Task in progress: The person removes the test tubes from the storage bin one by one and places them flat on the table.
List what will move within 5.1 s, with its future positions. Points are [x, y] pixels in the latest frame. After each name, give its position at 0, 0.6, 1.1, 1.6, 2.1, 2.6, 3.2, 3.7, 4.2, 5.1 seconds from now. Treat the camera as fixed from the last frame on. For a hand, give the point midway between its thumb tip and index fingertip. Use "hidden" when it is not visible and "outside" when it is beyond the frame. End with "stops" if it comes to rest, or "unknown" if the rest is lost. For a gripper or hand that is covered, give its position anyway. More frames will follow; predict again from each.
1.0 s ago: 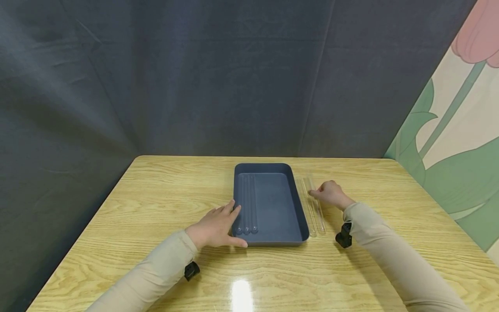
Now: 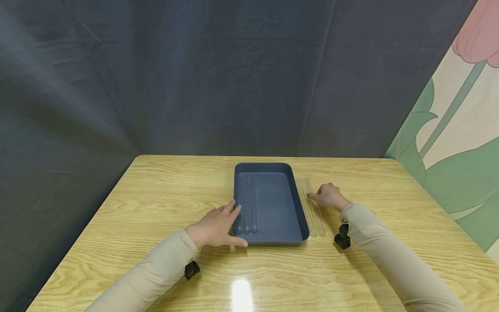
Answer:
right hand: [320, 199] [319, 199] [311, 182] [300, 173] [286, 171] [275, 173] [266, 179] [261, 182] [257, 185] [255, 188]

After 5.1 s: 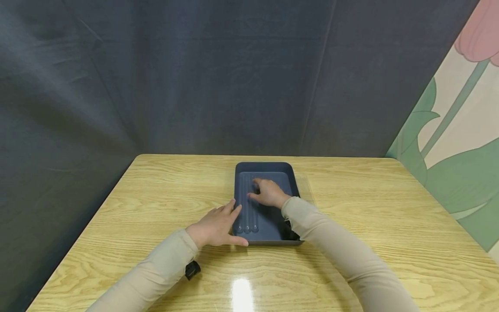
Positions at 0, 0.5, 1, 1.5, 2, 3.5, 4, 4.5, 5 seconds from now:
clear glass test tube: [254, 203] [255, 203] [259, 203] [259, 203] [260, 203] [264, 194] [266, 190] [269, 187] [272, 184]
right hand: [256, 187] [256, 188] [257, 188] [257, 188] [258, 187] [264, 176] [266, 173] [269, 171] [273, 169]

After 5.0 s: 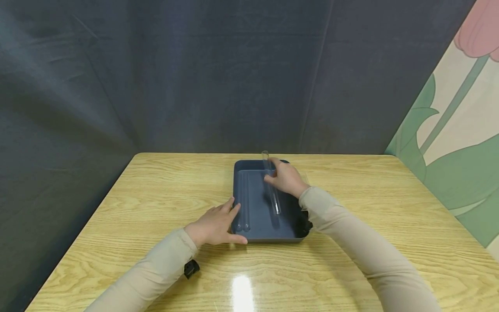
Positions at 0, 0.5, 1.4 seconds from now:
clear glass test tube: [271, 183] [276, 180] [287, 174]
right hand: [272, 167] [277, 165] [290, 157]

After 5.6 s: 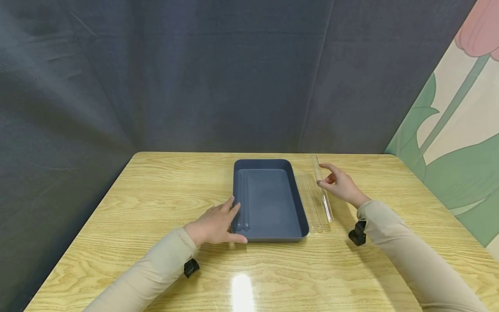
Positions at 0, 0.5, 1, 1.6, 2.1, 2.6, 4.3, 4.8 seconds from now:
clear glass test tube: [322, 189] [322, 192] [323, 196] [322, 201] stops
right hand: [325, 173] [325, 176] [325, 180] [323, 183] [321, 185] [321, 185] [321, 184] [319, 179]

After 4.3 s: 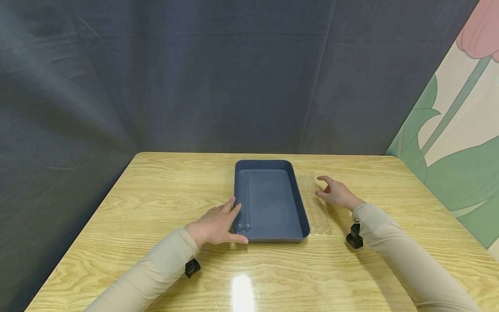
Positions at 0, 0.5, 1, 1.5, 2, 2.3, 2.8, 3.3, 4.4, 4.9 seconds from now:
right hand: [322, 185] [320, 180] [310, 174] [293, 171] [275, 174] [269, 174] [262, 176] [254, 183] [247, 187] [247, 186]

